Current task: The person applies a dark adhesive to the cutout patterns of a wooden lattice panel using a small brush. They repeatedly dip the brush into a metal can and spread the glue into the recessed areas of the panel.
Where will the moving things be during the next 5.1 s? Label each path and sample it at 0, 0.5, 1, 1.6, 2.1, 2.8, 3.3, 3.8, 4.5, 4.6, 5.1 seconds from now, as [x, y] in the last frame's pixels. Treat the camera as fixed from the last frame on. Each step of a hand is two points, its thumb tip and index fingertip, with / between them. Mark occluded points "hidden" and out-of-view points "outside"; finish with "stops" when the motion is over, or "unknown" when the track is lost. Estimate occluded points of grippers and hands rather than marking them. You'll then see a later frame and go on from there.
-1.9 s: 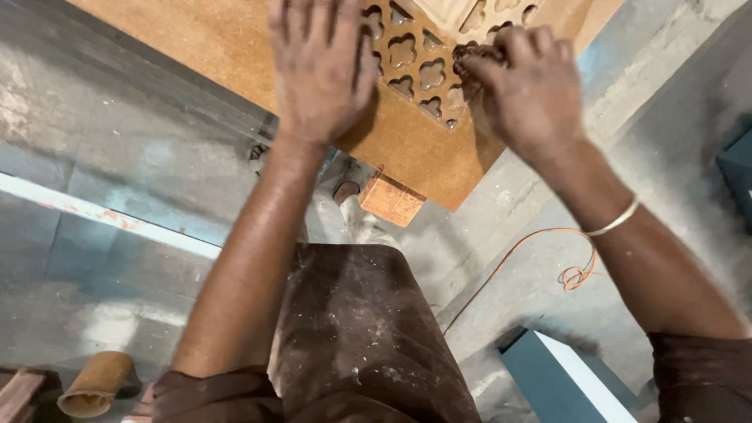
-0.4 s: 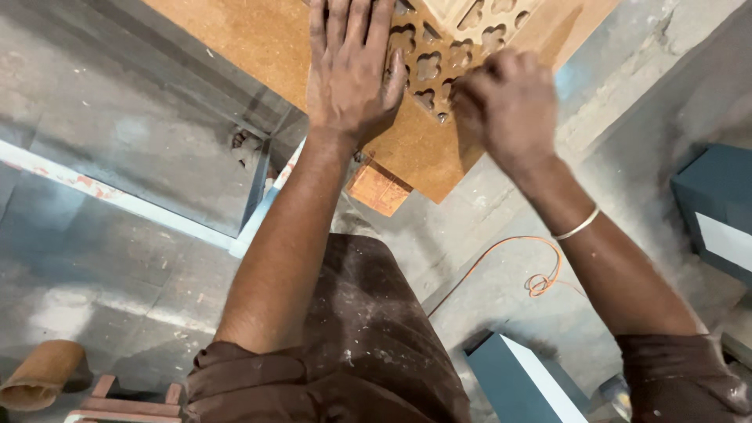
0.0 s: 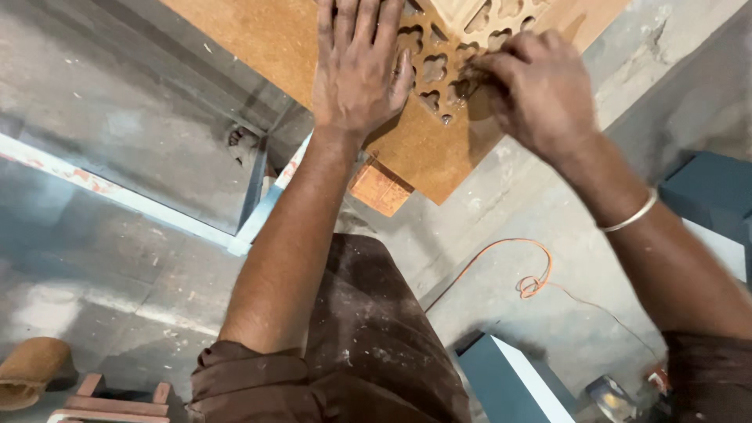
stained teal and brown cloth wad applicator: [479, 73] [470, 83] [474, 80] [478, 56] [490, 45] [511, 81] outside outside outside outside outside
left hand: [403, 51]/outside [400, 53]/outside [403, 54]/outside [406, 57]/outside [409, 60]/outside [407, 63]/outside outside unknown
right hand: [488, 102]/[476, 79] [491, 111]/[463, 89] [484, 105]/[471, 81] [493, 85]/[469, 53] [507, 63]/[481, 43] [514, 65]/[509, 42] outside outside outside outside outside

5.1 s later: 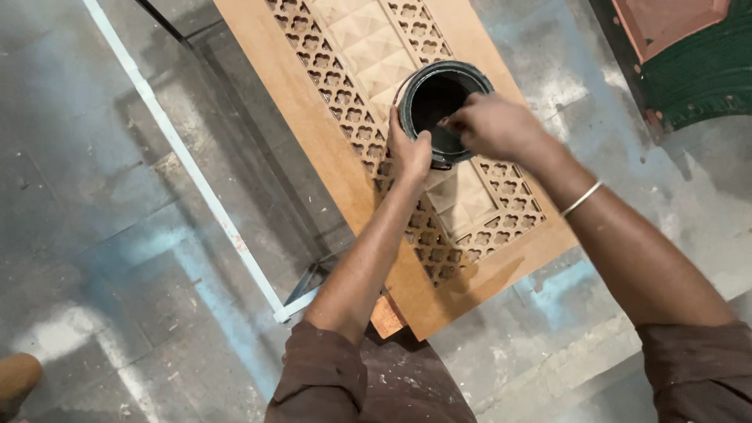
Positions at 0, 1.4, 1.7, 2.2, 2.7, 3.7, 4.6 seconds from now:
stained teal and brown cloth wad applicator: [452, 123] [468, 247] [480, 244] [461, 249] [471, 246] [479, 255] [477, 256]
open black metal can: [445, 113] [431, 163] hidden hidden hidden hidden hidden
left hand: [424, 134]/[390, 105] [437, 252]/[427, 223] stops
right hand: [461, 135]/[454, 128] [477, 259]/[469, 241] [486, 249]/[476, 237] [468, 249]/[469, 243] [469, 246]/[467, 241] [489, 264]/[477, 254] [479, 269]/[474, 262]

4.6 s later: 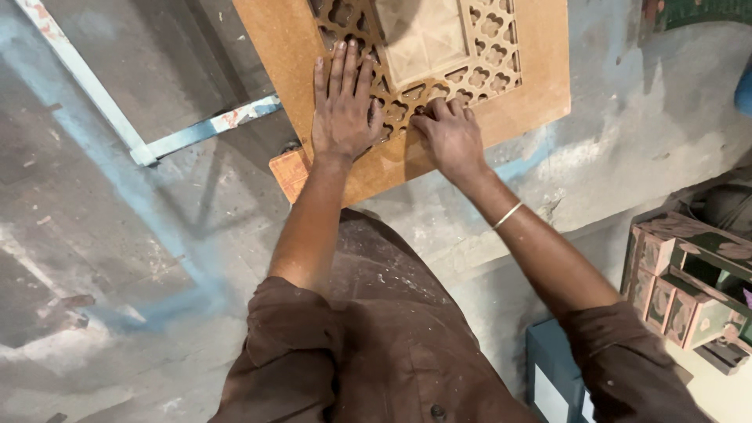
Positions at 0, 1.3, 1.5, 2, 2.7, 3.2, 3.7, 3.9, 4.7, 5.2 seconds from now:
stained teal and brown cloth wad applicator: [422, 114] [410, 123] [412, 124] [429, 121] [451, 112] [450, 113] [449, 112] [463, 107] [488, 97] [487, 96]
right hand: [420, 131]/[416, 122] [408, 142]/[403, 128] [417, 146]/[410, 126] [429, 133]/[429, 111] [458, 130]/[451, 109] [446, 122]/[445, 113] [453, 130]/[443, 115] [472, 124]/[459, 104] [484, 100]/[487, 91] [489, 109]/[483, 96]

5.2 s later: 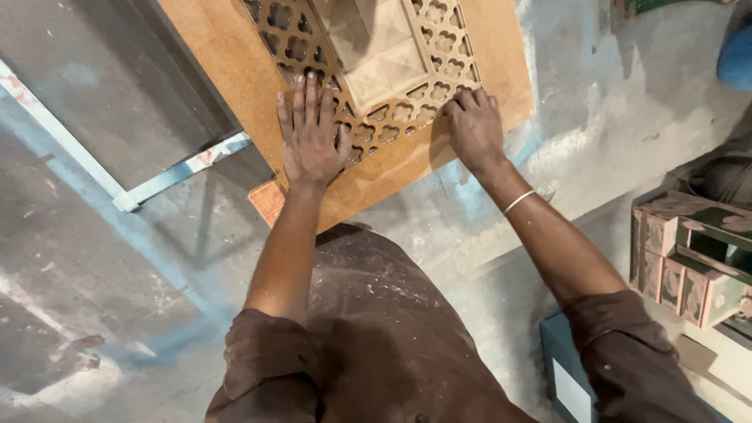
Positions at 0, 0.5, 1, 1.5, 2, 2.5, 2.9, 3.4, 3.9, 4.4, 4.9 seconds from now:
stained teal and brown cloth wad applicator: [450, 109] [472, 93] outside outside outside [509, 87] [493, 90] [477, 90] [481, 86] [470, 92] [470, 92]
left hand: [342, 129]/[325, 85] [345, 128]/[327, 82] [346, 126]/[328, 83] [344, 126]/[324, 76] [353, 115]/[314, 83] [415, 119]/[386, 89] [417, 120]/[386, 90] [418, 126]/[393, 94] [380, 118]/[358, 84] [357, 119]/[337, 78] [357, 119]/[338, 83]
right hand: [454, 121]/[447, 110] [471, 94]/[470, 84] outside outside outside [504, 96]/[496, 82] [491, 97]/[491, 88] [485, 102]/[477, 90] [489, 100]/[472, 89] [470, 112]/[465, 88] [474, 109]/[470, 89]

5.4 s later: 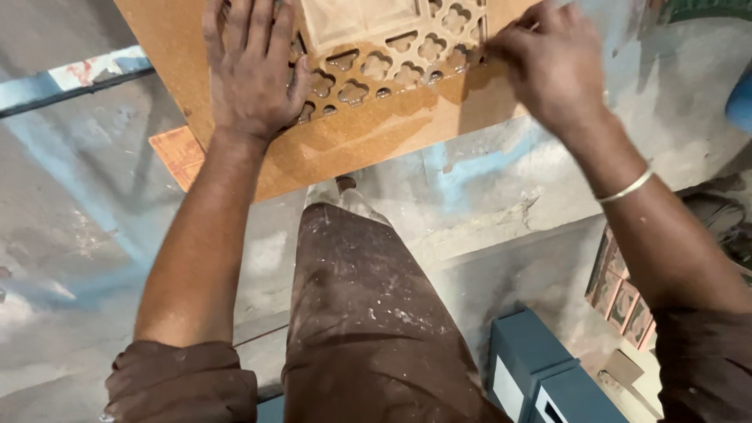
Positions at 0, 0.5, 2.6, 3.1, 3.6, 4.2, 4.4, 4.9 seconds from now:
stained teal and brown cloth wad applicator: [505, 42] [466, 53] [463, 40] [459, 39] [518, 23] hidden hidden hidden
left hand: [295, 66]/[280, 8] [288, 63]/[278, 19] [287, 60]/[281, 42] unknown
right hand: [495, 60]/[490, 49] [465, 74]/[460, 63] [455, 30]/[450, 29] [471, 45]/[463, 34] [507, 9]/[490, 0] outside outside outside

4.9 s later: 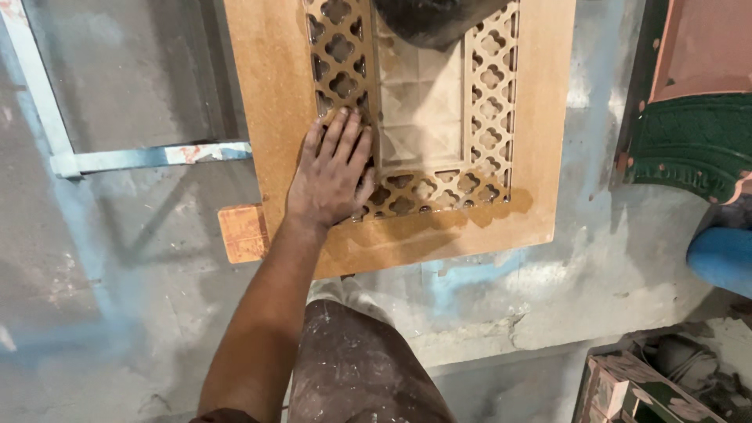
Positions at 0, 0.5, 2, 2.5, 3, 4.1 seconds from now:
stained teal and brown cloth wad applicator: hidden [549, 124] [447, 173] [483, 177] [471, 172] [429, 184]
left hand: [371, 172]/[364, 130] [369, 169]/[362, 126] [363, 167]/[357, 131] [357, 165]/[355, 135] [361, 163]/[353, 147] [363, 162]/[353, 151]
right hand: [583, 19]/[561, 2] [559, 102]/[533, 88] [454, 185]/[450, 176] [479, 184]/[474, 172] [475, 184]/[466, 176] [435, 194]/[432, 185]

